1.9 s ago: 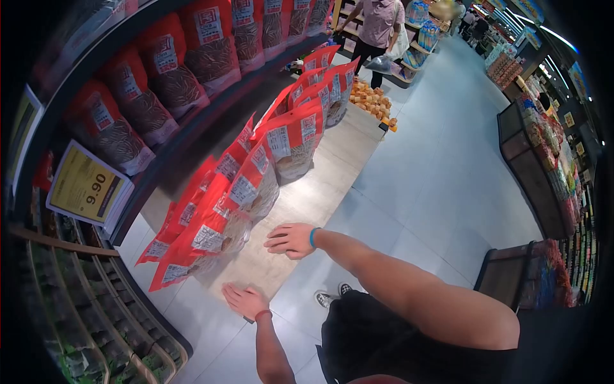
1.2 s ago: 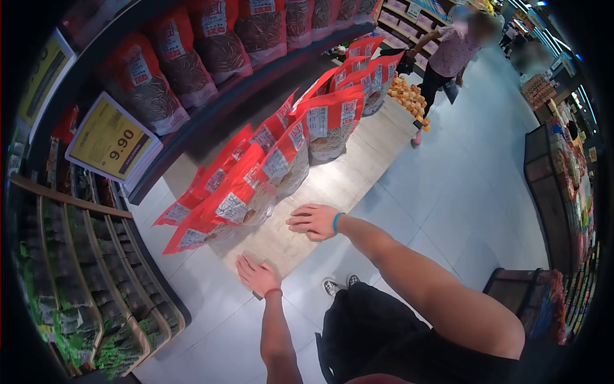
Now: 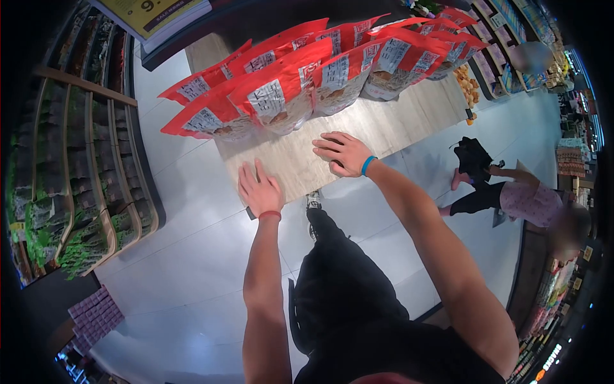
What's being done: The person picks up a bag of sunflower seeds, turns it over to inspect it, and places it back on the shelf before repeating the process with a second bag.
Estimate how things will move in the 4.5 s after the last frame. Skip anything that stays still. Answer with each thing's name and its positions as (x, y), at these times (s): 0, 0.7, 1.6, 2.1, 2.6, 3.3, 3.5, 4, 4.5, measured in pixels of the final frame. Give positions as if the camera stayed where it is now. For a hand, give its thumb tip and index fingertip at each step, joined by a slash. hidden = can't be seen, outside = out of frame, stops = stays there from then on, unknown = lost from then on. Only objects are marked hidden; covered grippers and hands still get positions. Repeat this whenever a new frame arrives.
left hand: (266, 177)/(257, 159) (266, 177)/(252, 160) (265, 177)/(246, 164) stops
right hand: (335, 162)/(318, 150) (325, 164)/(316, 140) (327, 156)/(319, 135) stops

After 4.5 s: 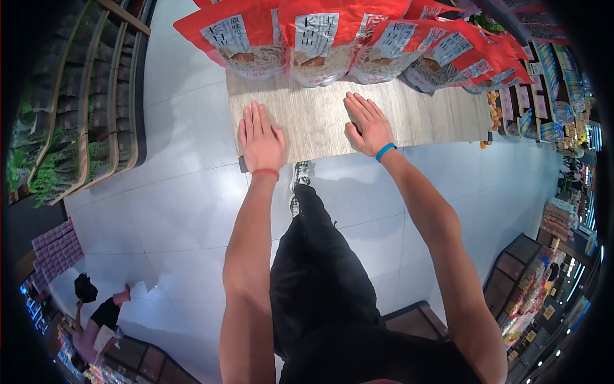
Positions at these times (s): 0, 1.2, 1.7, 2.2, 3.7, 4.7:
right hand: (352, 124)/(350, 98) (353, 124)/(353, 95) (353, 125)/(352, 99) (355, 125)/(356, 96) (356, 125)/(356, 99) (368, 133)/(368, 107)

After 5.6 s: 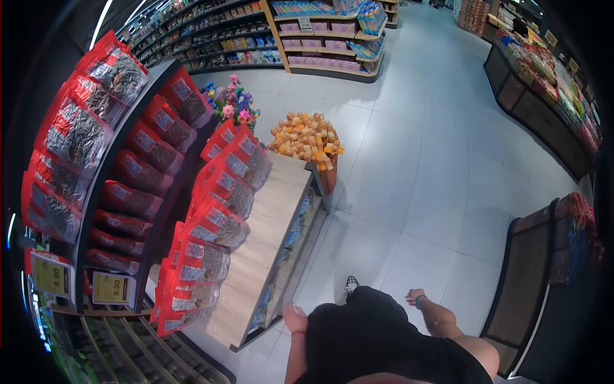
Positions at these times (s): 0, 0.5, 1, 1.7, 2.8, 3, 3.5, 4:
left hand: (297, 308)/(293, 303) (319, 290)/(320, 289) (268, 240)/(257, 235) unknown
right hand: (410, 292)/(407, 294) (400, 277)/(398, 279) (384, 262)/(385, 266) (332, 215)/(334, 219) (309, 170)/(317, 183) (309, 168)/(319, 180) (323, 175)/(331, 186) (309, 172)/(315, 180)

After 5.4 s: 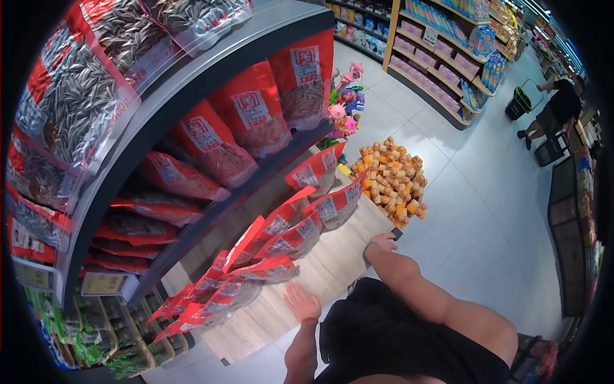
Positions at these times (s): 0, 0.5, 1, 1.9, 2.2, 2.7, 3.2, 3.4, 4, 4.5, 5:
red bag of sunflower seeds: (339, 204) (339, 204) (339, 204) (339, 204) (339, 204) (339, 204) (345, 198) (370, 192) (367, 231) (369, 262) (384, 284)
right hand: (395, 235)/(395, 248) (395, 248)/(392, 250) (393, 237)/(390, 243) (395, 235)/(391, 246) (393, 235)/(392, 247) (369, 192)/(374, 174) (366, 192)/(361, 183) (391, 180)/(385, 174) (388, 201)/(376, 204) (381, 232)/(368, 238) (399, 260)/(385, 263)

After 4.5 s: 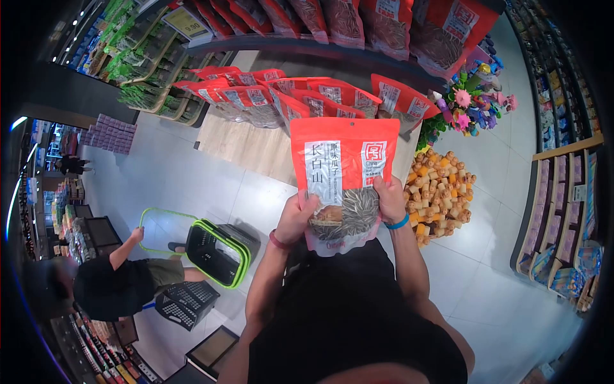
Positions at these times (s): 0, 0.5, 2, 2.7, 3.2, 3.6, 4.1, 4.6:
red bag of sunflower seeds: (343, 184) (329, 209) (304, 175) (311, 167) (316, 183) (315, 210) (333, 217) (354, 216)
left hand: (313, 195)/(324, 191) (298, 211)/(306, 202) (317, 239)/(307, 221) (321, 231)/(319, 213) (314, 239)/(311, 220) (295, 224)/(293, 205) (311, 232)/(309, 212) (337, 217)/(353, 215)
right hand: (375, 177)/(365, 170) (356, 207)/(349, 198) (336, 209)/(327, 194) (341, 197)/(334, 181) (352, 215)/(344, 198) (359, 206)/(347, 198) (352, 184)/(343, 186) (370, 150)/(349, 167)

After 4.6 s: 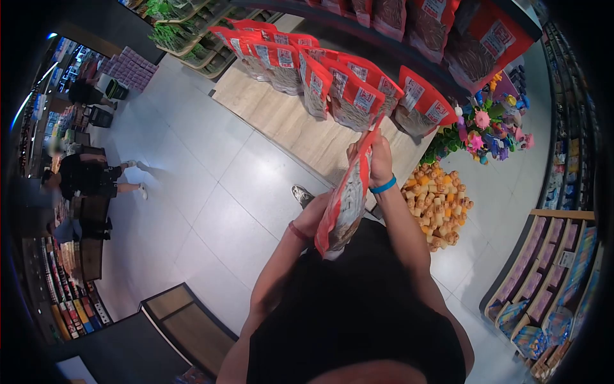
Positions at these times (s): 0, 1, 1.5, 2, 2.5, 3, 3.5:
red bag of sunflower seeds: (347, 192) (330, 169) (324, 176) (333, 176) (350, 180) (372, 177) (380, 171)
left hand: (330, 188)/(347, 191) (276, 180)/(299, 175) (286, 182)/(309, 171) (293, 186)/(311, 178) (306, 180)/(319, 182) (332, 167)/(344, 160) (354, 149)/(365, 147)
right hand: (382, 127)/(358, 137) (362, 178)/(349, 164) (349, 179)/(341, 171) (359, 196)/(352, 178) (372, 209)/(368, 188) (388, 213)/(388, 190) (385, 207)/(389, 188)

